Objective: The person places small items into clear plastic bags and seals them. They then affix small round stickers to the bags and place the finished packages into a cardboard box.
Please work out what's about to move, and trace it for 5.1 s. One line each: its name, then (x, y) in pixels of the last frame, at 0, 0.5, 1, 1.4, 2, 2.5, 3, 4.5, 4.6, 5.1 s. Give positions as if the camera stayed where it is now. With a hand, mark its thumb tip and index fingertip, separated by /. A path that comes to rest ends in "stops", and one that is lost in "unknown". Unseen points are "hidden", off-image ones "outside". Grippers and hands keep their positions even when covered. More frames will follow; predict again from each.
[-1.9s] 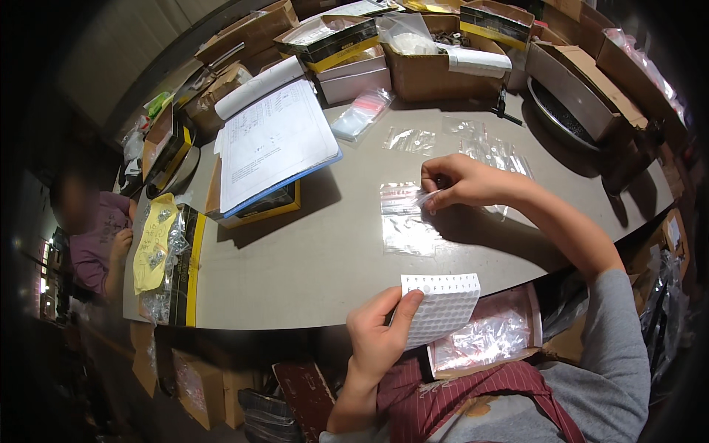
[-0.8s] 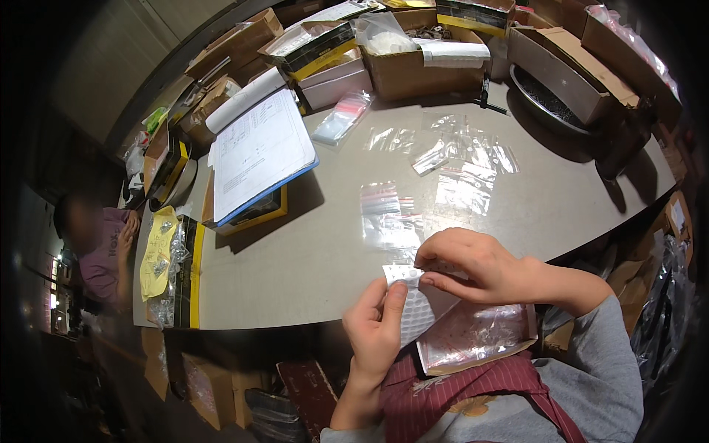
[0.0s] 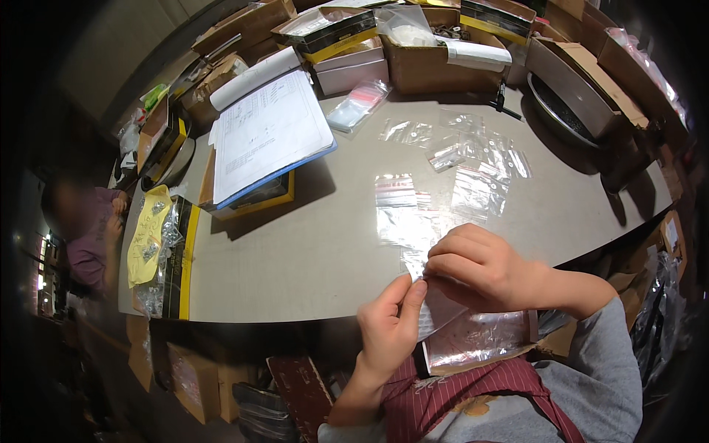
sheet of round stickers: (430, 299) (453, 303) (433, 306) (441, 304) (445, 292) (429, 288) (419, 282) (401, 302) (403, 302) (425, 292)
small clear zip bag: (424, 221) (418, 227) (451, 231) (480, 200) (480, 200) hidden hidden hidden hidden hidden
small clear zip bag: (397, 207) (397, 207) (397, 207) (397, 207) (406, 219) (434, 209) (462, 183) (462, 183) (462, 183) hidden
left hand: (420, 285)/(418, 291) (426, 304)/(425, 300) (403, 309)/(407, 296) (421, 301)/(425, 300) (416, 290)/(416, 277) (390, 271)/(384, 235) (383, 277)/(383, 260) (385, 284)/(382, 278) (387, 282)/(383, 275) (398, 273)/(395, 257)
right hand: (446, 283)/(438, 270) (439, 248)/(440, 232) (487, 243)/(473, 235) (461, 284)/(447, 270) (444, 243)/(434, 224) (451, 209)/(451, 201) (460, 232)/(447, 213) (427, 284)/(408, 269) (425, 284)/(414, 271) (388, 211)/(397, 198)

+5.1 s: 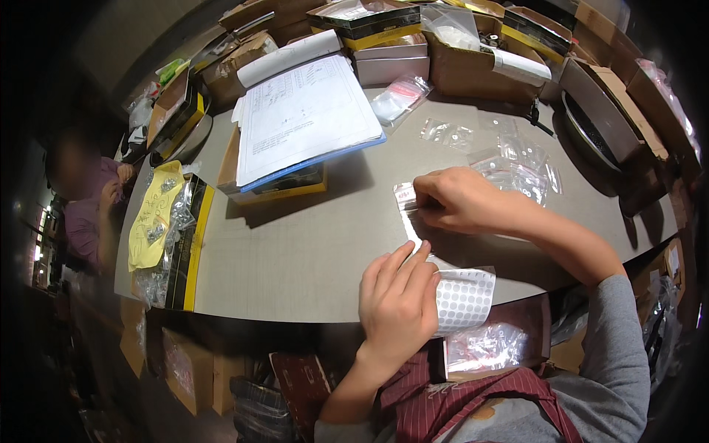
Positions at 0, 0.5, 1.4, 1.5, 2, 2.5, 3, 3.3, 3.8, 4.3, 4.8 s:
sheet of round stickers: (460, 299) (460, 297) (458, 298) (458, 298) (458, 299) (462, 300) (472, 301) (474, 300) (472, 301) (480, 304) (464, 295)
small clear zip bag: (419, 215) (417, 215) (425, 228) (423, 227) (423, 224) (440, 222) (471, 196) (473, 195) (476, 205) (458, 171) (458, 171)
small clear zip bag: hidden hidden hidden hidden hidden hidden (442, 221) (442, 221) (442, 221) (439, 220) (426, 216)
left hand: (433, 278)/(432, 261) (431, 275)/(429, 268) (430, 275)/(426, 271) (431, 275)/(427, 270) (429, 275)/(425, 265) (432, 285)/(430, 282) (445, 285)/(444, 269) (446, 283)/(444, 274) (444, 286)/(441, 279) (451, 287)/(451, 272) (437, 275)/(435, 268)
right hand: (425, 213)/(434, 200) (419, 202)/(442, 190) (427, 217)/(429, 202) (430, 212)/(441, 193) (422, 208)/(430, 196) (440, 209)/(442, 191) (479, 201)/(444, 156) (471, 186)/(458, 166) (463, 199)/(466, 206) (467, 225)/(448, 198) (485, 240)/(471, 217)

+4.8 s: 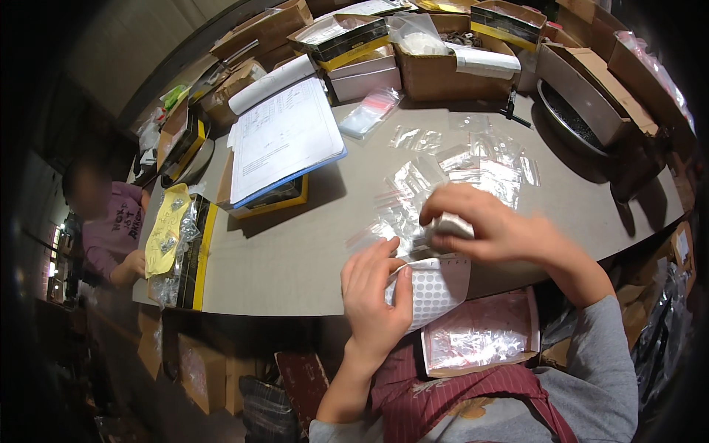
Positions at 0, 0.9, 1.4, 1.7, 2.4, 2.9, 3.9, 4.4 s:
sheet of round stickers: (432, 290) (430, 291) (437, 293) (437, 295) (433, 291) (400, 299) (400, 304) (429, 315)
small clear zip bag: (403, 217) (403, 217) (401, 217) (412, 220) (408, 203) (409, 206) (409, 206) hidden
small clear zip bag: (374, 241) (370, 245) (376, 242) (377, 245) (381, 243) (381, 249) (381, 249) (395, 237)
left hand: (405, 272)/(402, 266) (404, 270)/(399, 263) (408, 276)/(402, 249) (410, 280)/(406, 256) (403, 276)/(400, 262) (372, 289)/(365, 278) (383, 303)/(382, 301) (411, 316)/(408, 315)
right hand: (450, 237)/(432, 216) (450, 252)/(426, 226) (416, 212)/(417, 203) (421, 201)/(429, 189) (416, 204)/(420, 192) (439, 284)/(420, 269) (411, 279)/(403, 262) (402, 236)/(420, 213)

